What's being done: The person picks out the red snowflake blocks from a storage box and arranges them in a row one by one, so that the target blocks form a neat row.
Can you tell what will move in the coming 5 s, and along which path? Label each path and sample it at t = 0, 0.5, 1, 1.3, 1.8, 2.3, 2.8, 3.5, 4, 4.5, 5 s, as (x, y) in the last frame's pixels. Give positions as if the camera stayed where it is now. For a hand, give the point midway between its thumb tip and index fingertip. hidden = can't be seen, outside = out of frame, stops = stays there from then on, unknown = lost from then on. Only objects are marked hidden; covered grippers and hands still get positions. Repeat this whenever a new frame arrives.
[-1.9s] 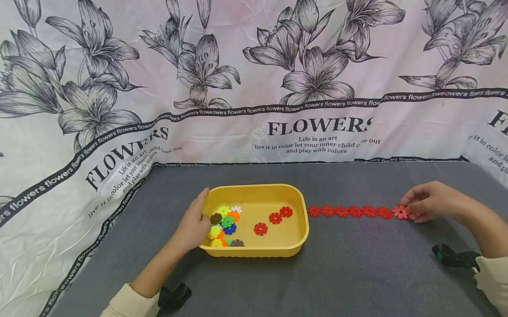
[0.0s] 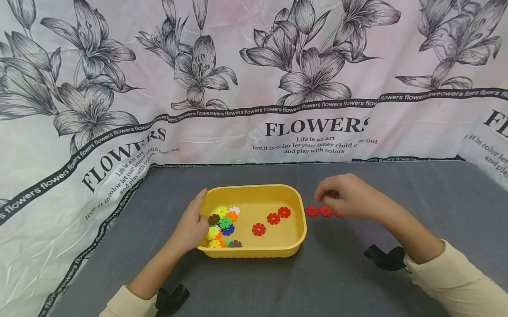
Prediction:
red snowflake block: (258, 230) (258, 230) (262, 234) (265, 238) (267, 239) (266, 238) (265, 236) (263, 232) (267, 229) (272, 222) (284, 212)
right hand: (325, 201) (267, 232) (269, 238) (270, 239) (270, 238) (269, 233) (269, 230) (270, 226) (273, 222) (279, 217) (292, 208)

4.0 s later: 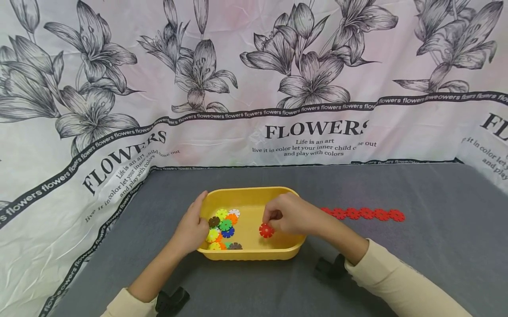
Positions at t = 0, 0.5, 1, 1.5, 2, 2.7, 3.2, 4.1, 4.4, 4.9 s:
red snowflake block: (267, 231) (272, 224) (284, 214) (300, 209) (321, 207) (349, 207) (371, 202) (397, 200) (403, 205) (409, 211)
right hand: (273, 224) (279, 218) (291, 210) (306, 205) (328, 203) (355, 203) (376, 198) (400, 196) (407, 201) (412, 207)

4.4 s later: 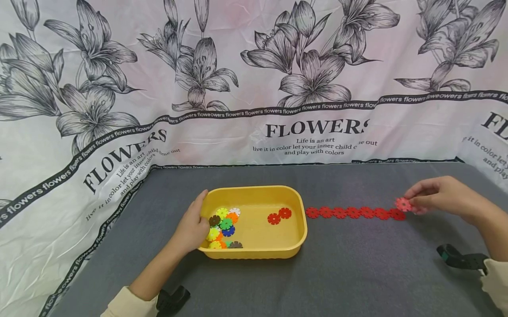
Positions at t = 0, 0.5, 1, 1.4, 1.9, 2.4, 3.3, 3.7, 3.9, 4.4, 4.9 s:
red snowflake block: (403, 204) (410, 210) (412, 211) stops
right hand: (407, 200) (413, 207) (415, 208) (418, 210) (413, 213) (410, 214) (409, 213) (397, 204) (384, 200) (297, 207) (278, 224)

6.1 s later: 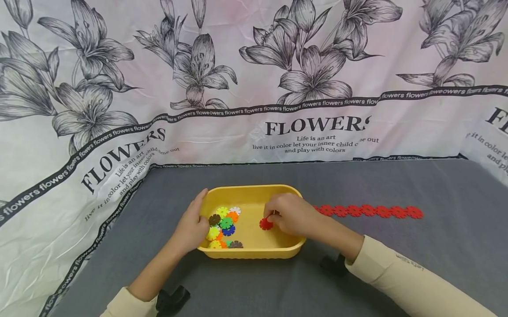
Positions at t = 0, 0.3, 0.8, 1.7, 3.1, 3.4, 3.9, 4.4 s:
red snowflake block: (270, 218) (266, 217) (267, 216) (281, 209) (329, 205) (343, 204) (365, 201) (386, 199)
right hand: (272, 220) (271, 216) (273, 216) (287, 206) (334, 201) (349, 200) (370, 196) (391, 195)

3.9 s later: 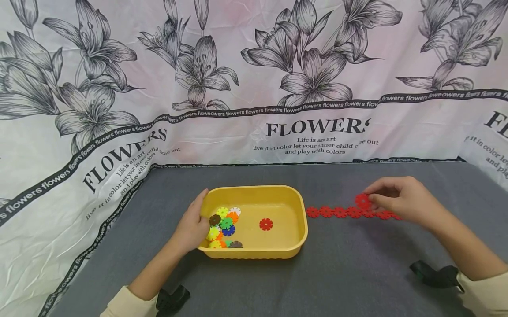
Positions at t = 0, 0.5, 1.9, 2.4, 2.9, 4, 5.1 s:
red snowflake block: (364, 202) (385, 200) hidden (430, 213) stops
right hand: (370, 197) (390, 197) unknown

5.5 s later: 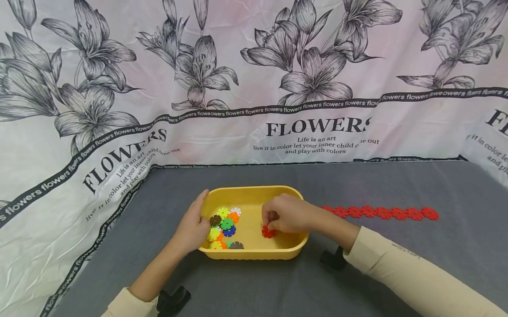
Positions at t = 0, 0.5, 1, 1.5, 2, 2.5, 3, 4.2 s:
red snowflake block: (269, 231) (267, 225) (274, 218) (288, 213) (304, 210) (326, 209) (352, 209) hidden
right hand: (272, 227) (273, 220) (281, 214) (295, 210) (311, 206) (332, 206) (357, 205) unknown

